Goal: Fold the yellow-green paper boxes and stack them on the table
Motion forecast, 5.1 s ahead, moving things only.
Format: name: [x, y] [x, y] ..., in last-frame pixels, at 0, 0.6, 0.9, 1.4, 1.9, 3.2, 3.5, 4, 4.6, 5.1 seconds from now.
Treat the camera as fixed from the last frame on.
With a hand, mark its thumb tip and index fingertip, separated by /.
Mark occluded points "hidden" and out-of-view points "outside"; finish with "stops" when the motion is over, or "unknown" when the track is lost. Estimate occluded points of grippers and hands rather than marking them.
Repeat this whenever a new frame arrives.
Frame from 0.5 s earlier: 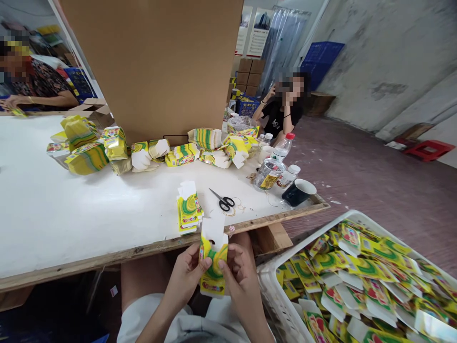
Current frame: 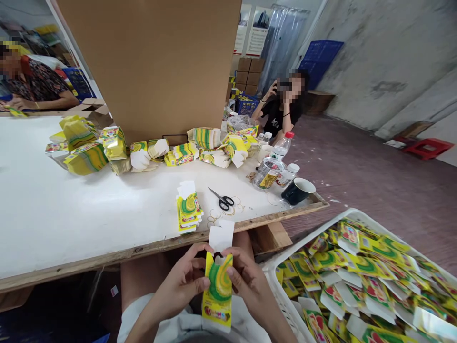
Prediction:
yellow-green paper box: [218, 284] [217, 269] [218, 277] [309, 278] hidden hidden hidden hidden hidden hidden
yellow-green paper box: [189, 205] [189, 205] [189, 205] [188, 206] [208, 232] [214, 266] [218, 281] [217, 274] [304, 266] hidden
yellow-green paper box: hidden hidden hidden hidden [188, 208] [188, 208] [188, 208] [188, 208] [188, 205] [204, 229]
left hand: [213, 280]/[213, 253] [215, 272]/[213, 242] [216, 273]/[214, 246] [199, 231]/[197, 210] [194, 245]/[194, 228] [209, 262]/[208, 239] [217, 276]/[212, 245] [215, 268]/[217, 242] [207, 236]/[204, 213] [202, 255]/[202, 233]
right hand: [227, 265]/[222, 256] [227, 256]/[222, 243] [221, 257]/[219, 244] [285, 268]/[286, 254] [216, 239]/[216, 237] [225, 258]/[224, 239] [229, 255]/[224, 259] [224, 257]/[224, 244] [284, 262]/[290, 251] [217, 231]/[218, 232]

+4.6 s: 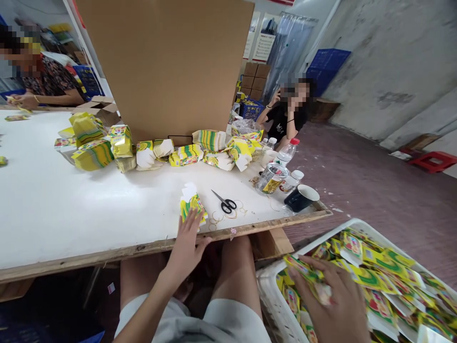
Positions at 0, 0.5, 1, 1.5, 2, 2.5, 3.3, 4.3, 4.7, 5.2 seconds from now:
yellow-green paper box: [193, 207] [208, 232] [207, 251] [214, 253] [223, 286] [221, 275] hidden hidden hidden hidden
yellow-green paper box: hidden [194, 217] [194, 217] [194, 217] [194, 217] [194, 217] [199, 219] [206, 253] [209, 258] [217, 265]
left hand: [209, 239]/[207, 216] [204, 258]/[204, 235] [201, 249]/[210, 242] [209, 253]/[200, 227] [219, 283]/[216, 243] [219, 270]/[221, 243] [204, 246]/[208, 230] [194, 244]/[214, 237] [203, 256]/[214, 245] [218, 261]/[222, 263]
right hand: [287, 270]/[293, 259] [219, 234]/[220, 235] [218, 259]/[216, 256] [221, 260]/[224, 241] [233, 256]/[231, 255] [226, 260]/[225, 245] [269, 267]/[268, 260] [223, 266]/[227, 277] [220, 266]/[218, 263] [227, 260]/[229, 247]

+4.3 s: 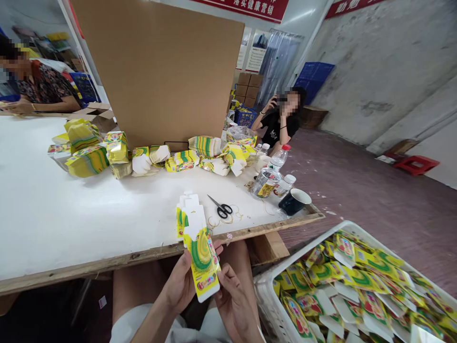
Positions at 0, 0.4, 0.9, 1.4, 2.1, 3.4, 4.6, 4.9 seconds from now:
yellow-green paper box: [202, 257] [205, 263] [213, 269] [217, 285] [218, 281] hidden hidden hidden
yellow-green paper box: [189, 217] [189, 217] [189, 217] [189, 217] [189, 217] [220, 264] [228, 297] [228, 296]
left hand: [189, 249]/[210, 242] [199, 261]/[210, 249] [213, 266]/[218, 268] [216, 281]/[214, 254] [219, 278]/[221, 252] [202, 266]/[202, 243] [219, 284]/[221, 267] [221, 285]/[220, 252]
right hand: [219, 271]/[224, 282] [216, 271]/[214, 268] [223, 265]/[225, 252] [230, 267]/[225, 259] [223, 268]/[220, 252] [230, 266]/[229, 259] [233, 274]/[226, 272] [241, 265]/[236, 256]

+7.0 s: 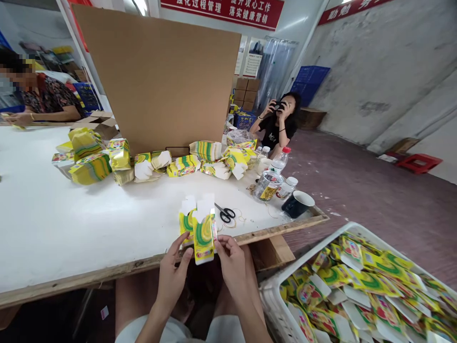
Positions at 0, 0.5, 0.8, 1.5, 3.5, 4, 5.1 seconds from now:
yellow-green paper box: [204, 233] [203, 260] [209, 259] [213, 268] hidden hidden hidden
yellow-green paper box: [187, 221] [187, 221] [187, 221] [187, 221] [191, 221] [199, 226] [216, 279]
left hand: [191, 248]/[190, 234] [202, 255]/[209, 250] [205, 251]/[205, 244] [205, 262]/[197, 240] [198, 252]/[204, 239] [188, 249]/[190, 238] [212, 274]/[210, 249]
right hand: [216, 238]/[213, 241] [209, 264]/[210, 267] [215, 263]/[217, 272] [223, 263]/[223, 242] [252, 261]/[247, 256] [207, 227]/[208, 231] [224, 272]/[225, 250]

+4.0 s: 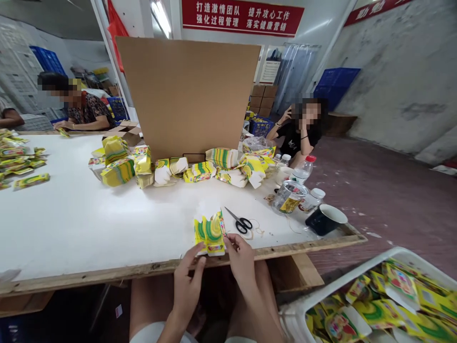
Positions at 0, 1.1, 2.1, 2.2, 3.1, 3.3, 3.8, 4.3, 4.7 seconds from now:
yellow-green paper box: [215, 233] [235, 293] [235, 300] [238, 301] hidden hidden hidden hidden hidden
yellow-green paper box: [201, 232] [201, 232] [201, 232] [201, 232] [210, 227] [220, 234] [220, 260] [230, 280] [232, 293]
left hand: [204, 256]/[206, 245] [230, 286]/[227, 259] [233, 285]/[233, 260] [239, 290]/[237, 263] [222, 255]/[216, 230] [206, 243]/[204, 229] [216, 254]/[221, 250] [226, 275]/[223, 248] [230, 285]/[228, 255]
right hand: [223, 235]/[224, 240] [242, 286]/[243, 262] [239, 280]/[238, 266] [240, 278]/[238, 264] [221, 236]/[222, 231] [231, 243]/[229, 238] [228, 268]/[226, 267] unknown

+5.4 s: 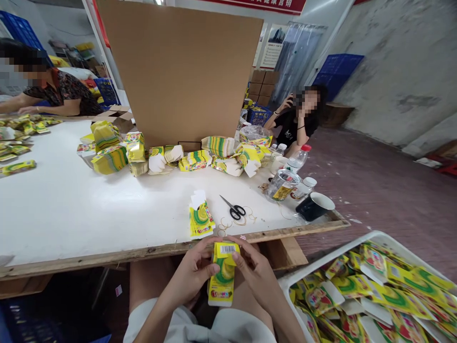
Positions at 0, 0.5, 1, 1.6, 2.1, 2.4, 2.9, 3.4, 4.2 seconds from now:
yellow-green paper box: [224, 272] [230, 285] hidden hidden hidden hidden hidden hidden hidden
yellow-green paper box: [201, 215] [201, 215] [202, 213] [213, 224] [211, 243] [215, 244] [223, 255] [229, 275] [225, 270]
left hand: [224, 266]/[224, 240] [230, 254]/[236, 249] [215, 241]/[214, 220] [200, 229]/[202, 218] [202, 236]/[207, 233] [211, 236]/[212, 233] [220, 252]/[211, 229] [229, 273]/[221, 238] [224, 262]/[223, 240]
right hand: [231, 253]/[227, 237] [242, 258]/[238, 255] [243, 242]/[240, 239] [224, 228]/[223, 226] [219, 247]/[219, 244] [221, 248]/[222, 254] [233, 247]/[233, 231] [240, 250]/[238, 251] [228, 255]/[229, 242]

